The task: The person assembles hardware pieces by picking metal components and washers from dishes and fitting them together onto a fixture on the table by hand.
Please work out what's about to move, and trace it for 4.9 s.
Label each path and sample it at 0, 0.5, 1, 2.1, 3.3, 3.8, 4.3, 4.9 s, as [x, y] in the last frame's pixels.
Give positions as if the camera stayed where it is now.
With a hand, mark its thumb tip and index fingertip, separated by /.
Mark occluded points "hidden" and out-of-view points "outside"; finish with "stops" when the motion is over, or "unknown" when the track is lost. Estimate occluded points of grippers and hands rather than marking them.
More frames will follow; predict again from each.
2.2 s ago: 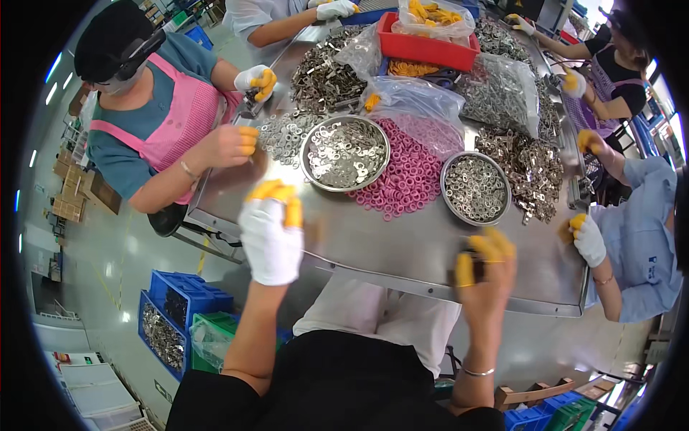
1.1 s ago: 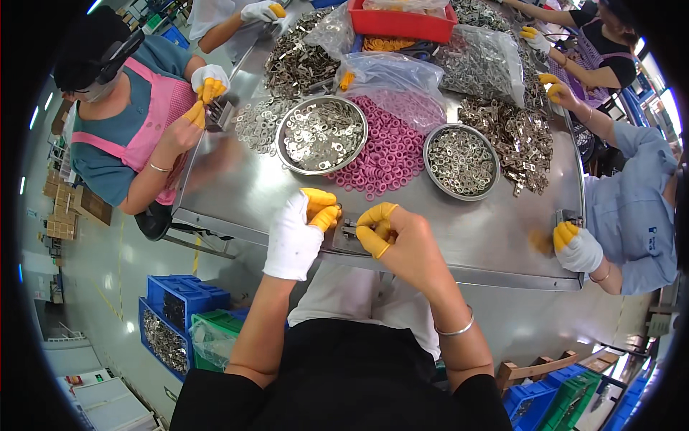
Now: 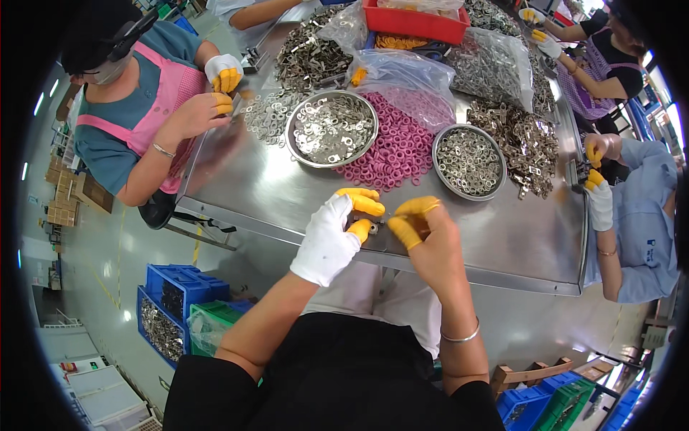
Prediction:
metal assembly fixture: [372, 231] [353, 228] [579, 169] [579, 169] [579, 169] [579, 169] hidden hidden
metal assembly fixture: hidden hidden hidden [306, 208] [408, 230] [391, 230] [402, 240] [563, 231]
left hand: [366, 226]/[375, 204] [340, 212]/[339, 185] [332, 149]/[333, 143] [281, 184]/[282, 174] [386, 228]/[393, 213] [360, 223]/[363, 196] [338, 137]/[340, 129] [341, 129]/[341, 125]
right hand: [392, 220]/[396, 208] [353, 233]/[355, 212] [494, 212]/[502, 189] [485, 186]/[487, 175] [422, 215]/[425, 203] [402, 242]/[403, 221] [393, 237]/[396, 218] [463, 200]/[466, 189]

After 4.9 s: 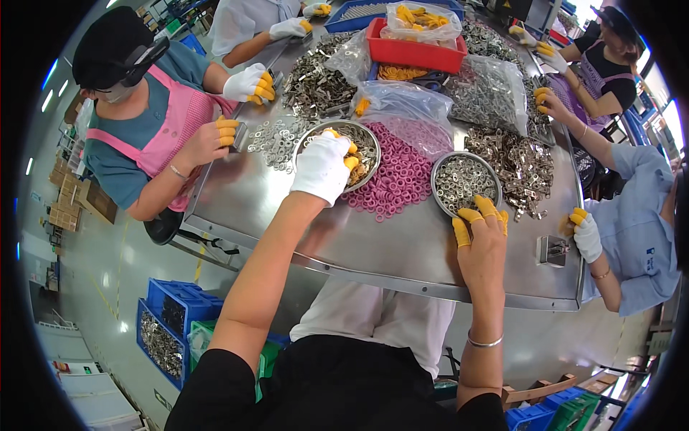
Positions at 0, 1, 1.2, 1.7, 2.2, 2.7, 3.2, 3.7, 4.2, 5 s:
metal assembly fixture: [237, 137] [237, 137] [237, 137] [354, 248] [391, 253] [391, 253] [385, 252] [382, 257] [404, 257] [548, 253]
left hand: [344, 158]/[344, 154] [337, 154]/[341, 147] [291, 157]/[295, 149] [322, 236]/[326, 224] [357, 245]/[360, 231] [378, 248]/[384, 239] [386, 257]/[399, 231] [400, 253]/[410, 147] [141, 249]/[124, 190] [274, 135]/[278, 84]
right hand: [459, 225]/[462, 214] [436, 247]/[440, 241] [434, 247]/[438, 241] [395, 255]/[396, 246] [417, 231]/[420, 210] [419, 234]/[421, 218] [399, 258]/[399, 249] [401, 272]/[401, 252] [406, 257]/[411, 238] [464, 221]/[469, 212]

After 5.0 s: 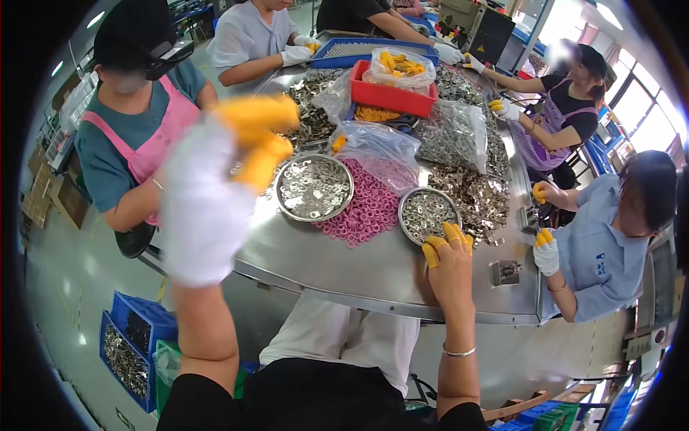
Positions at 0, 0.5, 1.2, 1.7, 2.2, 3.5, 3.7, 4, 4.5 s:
metal assembly fixture: [227, 150] [227, 150] [227, 150] [227, 150] [343, 269] [346, 261] [341, 258] [361, 263] [510, 225]
left hand: [270, 161]/[278, 116] [334, 185]/[331, 179] [356, 272]/[362, 263] [236, 222]/[234, 212] [324, 261]/[327, 249] [333, 255]/[339, 239] [325, 256]/[331, 242] [328, 257]/[335, 246] [304, 202]/[307, 196]
right hand: [425, 248]/[429, 240] [425, 241]/[431, 235] [387, 271]/[390, 264] [386, 274]/[387, 264] [360, 275]/[359, 267] [361, 284]/[361, 268] [356, 288]/[358, 269] [358, 283]/[361, 263] [424, 248]/[425, 239]

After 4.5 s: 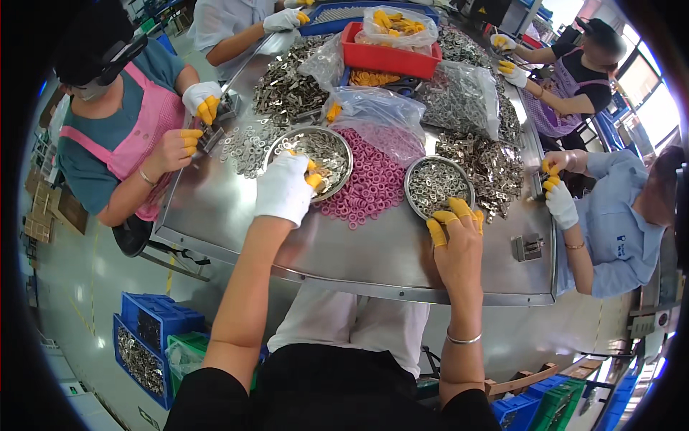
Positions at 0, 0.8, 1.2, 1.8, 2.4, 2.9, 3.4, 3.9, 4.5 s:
metal assembly fixture: [210, 140] [210, 140] [240, 228] [348, 261] [365, 261] [352, 260] [348, 262] [456, 251] [537, 180]
metal assembly fixture: hidden hidden hidden [206, 138] [206, 138] [206, 138] [206, 138] [206, 138] [253, 222]
left hand: [304, 179]/[308, 173] [332, 208]/[333, 197] [227, 199]/[223, 191] [338, 238]/[339, 232] [353, 254]/[357, 244] [335, 239]/[340, 220] [327, 238]/[334, 226] [333, 245]/[342, 234] [246, 218]/[236, 215]
right hand: [437, 224]/[438, 214] [430, 239]/[432, 227] [408, 253]/[408, 246] [372, 254]/[369, 242] [387, 244]/[388, 230] [371, 265]/[368, 251] [363, 272]/[358, 252] [452, 250]/[458, 228] [446, 223]/[448, 214]

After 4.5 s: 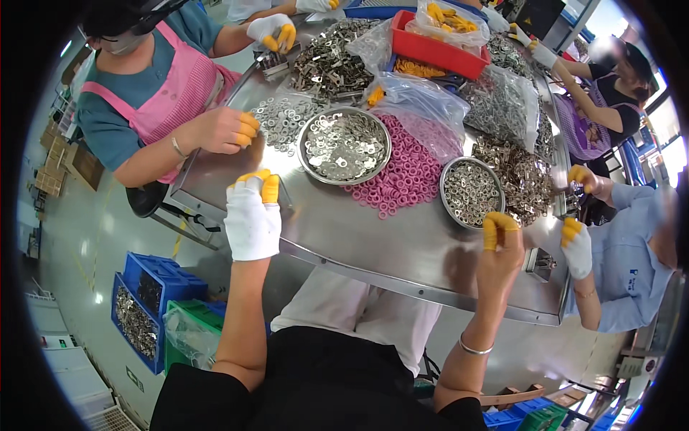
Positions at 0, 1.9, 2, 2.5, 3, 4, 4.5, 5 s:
metal assembly fixture: [278, 196] [396, 255] [392, 255] [399, 255] [467, 261] [556, 265] stops
left hand: [272, 191]/[261, 187] [388, 246]/[399, 228] [373, 235]/[387, 216] [360, 231]/[374, 221] [363, 238]/[379, 229] [350, 145]/[347, 141] [396, 247]/[403, 235] [395, 253]/[403, 241]
right hand: [475, 228]/[478, 220] [403, 259]/[402, 248] [404, 265]/[403, 251] [400, 263]/[406, 236] [495, 249]/[499, 236] [429, 257]/[431, 251] stops

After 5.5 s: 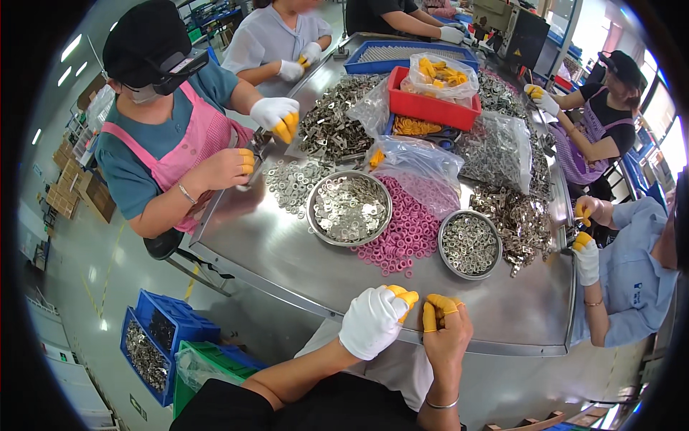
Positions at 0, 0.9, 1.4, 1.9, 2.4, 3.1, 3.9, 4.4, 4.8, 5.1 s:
metal assembly fixture: [250, 170] [283, 263] [390, 305] [399, 307] [404, 313] [396, 305] [558, 261] stops
metal assembly fixture: hidden [250, 169] [250, 169] [250, 169] [250, 169] [250, 169] [312, 276] [385, 306] stops
left hand: [403, 305]/[408, 296] [261, 233]/[258, 225] [383, 292]/[388, 281] [387, 295]/[391, 284] [392, 303]/[394, 297] [369, 298]/[375, 282] [294, 259]/[289, 250] [361, 210]/[362, 203] stops
right hand: [429, 310]/[431, 300] [429, 307]/[433, 299] [407, 308]/[403, 299] [420, 285]/[419, 276] [408, 316]/[411, 306] [402, 318]/[406, 302] [465, 281]/[470, 266] [443, 288]/[444, 278] [398, 306]/[398, 299] [415, 279]/[418, 271]

